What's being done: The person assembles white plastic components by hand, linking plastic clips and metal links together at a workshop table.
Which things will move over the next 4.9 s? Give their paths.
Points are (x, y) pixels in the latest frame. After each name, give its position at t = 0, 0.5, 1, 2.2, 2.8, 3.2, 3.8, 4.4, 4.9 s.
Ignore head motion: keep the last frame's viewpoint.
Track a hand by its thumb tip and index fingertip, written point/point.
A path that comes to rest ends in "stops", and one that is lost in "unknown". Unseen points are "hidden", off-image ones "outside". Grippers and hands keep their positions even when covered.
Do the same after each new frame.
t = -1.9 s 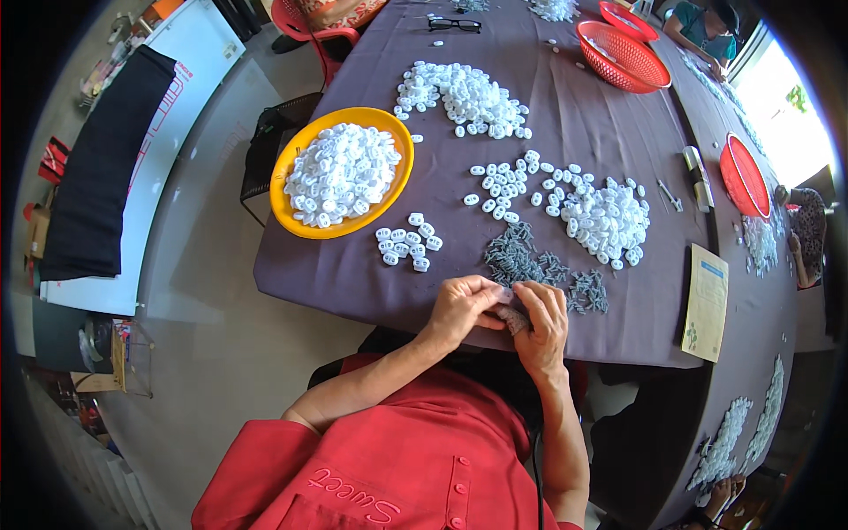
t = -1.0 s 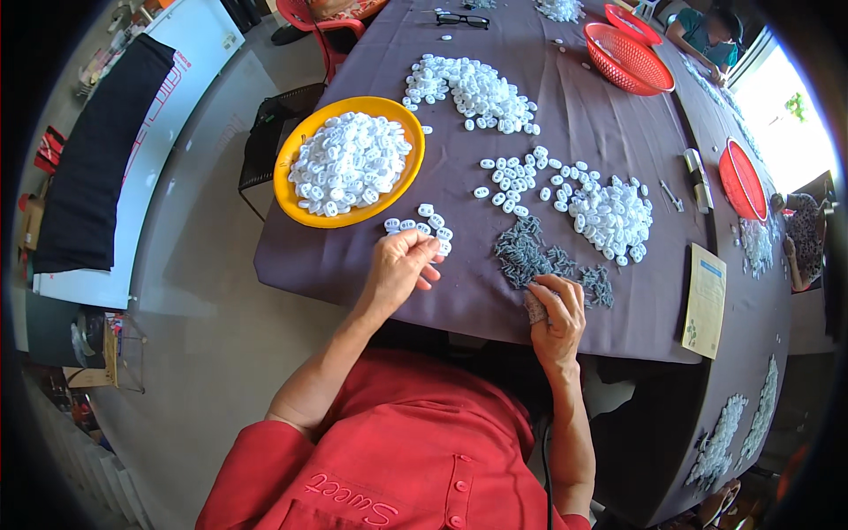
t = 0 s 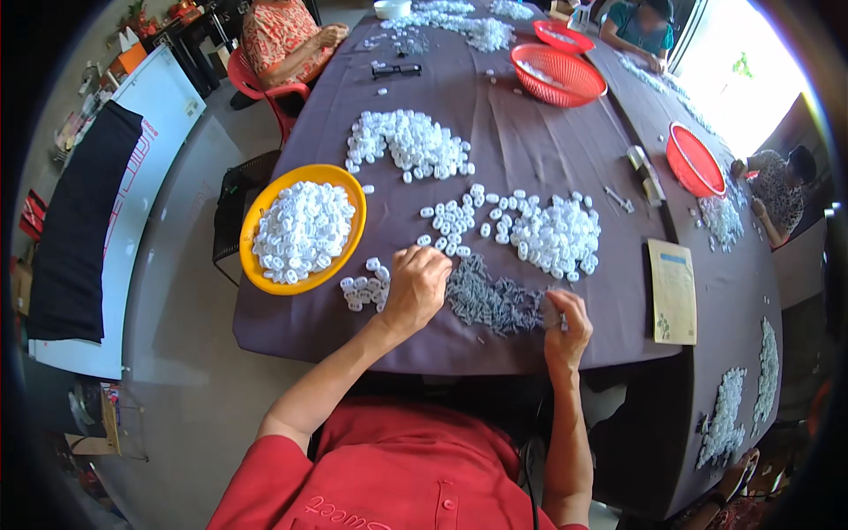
white oval plastic piece: hidden hidden hidden hidden hidden hidden (507, 302) (500, 310) (505, 320)
left hand: (447, 271)/(447, 268) (457, 321)/(457, 319) (463, 332)/(463, 329) (511, 206)/(519, 200) (518, 212)/(518, 208) (512, 205)/(506, 203) (502, 300)/(503, 299) (496, 307)/(501, 305) (502, 316)/(504, 317)
right hand: (553, 305)/(552, 293) (489, 340)/(490, 330) (479, 345)/(485, 343) (565, 310)/(570, 293) (561, 309)/(566, 292) (562, 312)/(563, 292) (514, 322)/(522, 312) (512, 327)/(516, 316) (517, 325)/(521, 311)

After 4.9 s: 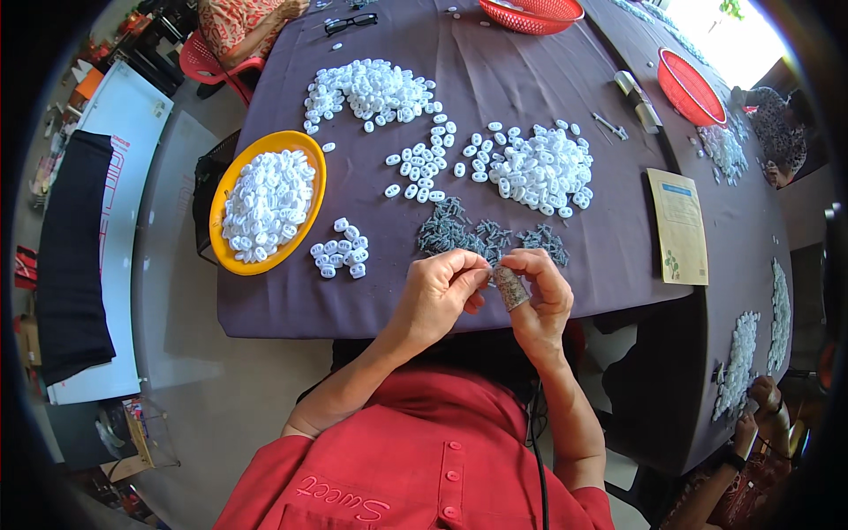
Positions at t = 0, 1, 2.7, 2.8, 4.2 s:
white oval plastic piece: (489, 274) (611, 155) hidden hidden hidden
left hand: (485, 271)/(488, 270) (613, 158)/(607, 148) (507, 142)/(513, 139) (508, 143)/(514, 140) (502, 187)/(505, 184)
right hand: (504, 278)/(505, 263) (580, 244)/(581, 231) stops

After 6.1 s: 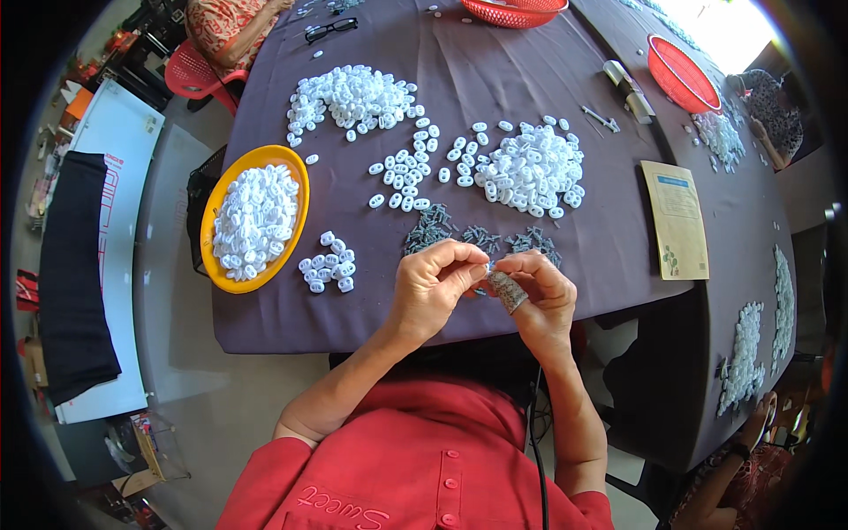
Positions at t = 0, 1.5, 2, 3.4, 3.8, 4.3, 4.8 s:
white oval plastic piece: (488, 268) (448, 277) (421, 274) (454, 271) stops
white oval plastic cap: hidden (420, 205) (418, 205) (465, 269) (475, 268) (468, 271) (466, 272)
left hand: (481, 264)/(483, 258) (443, 277)/(447, 269) (414, 272)/(414, 267) (446, 267)/(448, 262) (450, 272)/(449, 267) stops
right hand: (497, 282)/(499, 266) (472, 284)/(468, 273) (447, 207)/(440, 199) (475, 273)/(473, 255) (481, 275)/(478, 256) (477, 278)/(473, 262) (475, 282)/(472, 266)

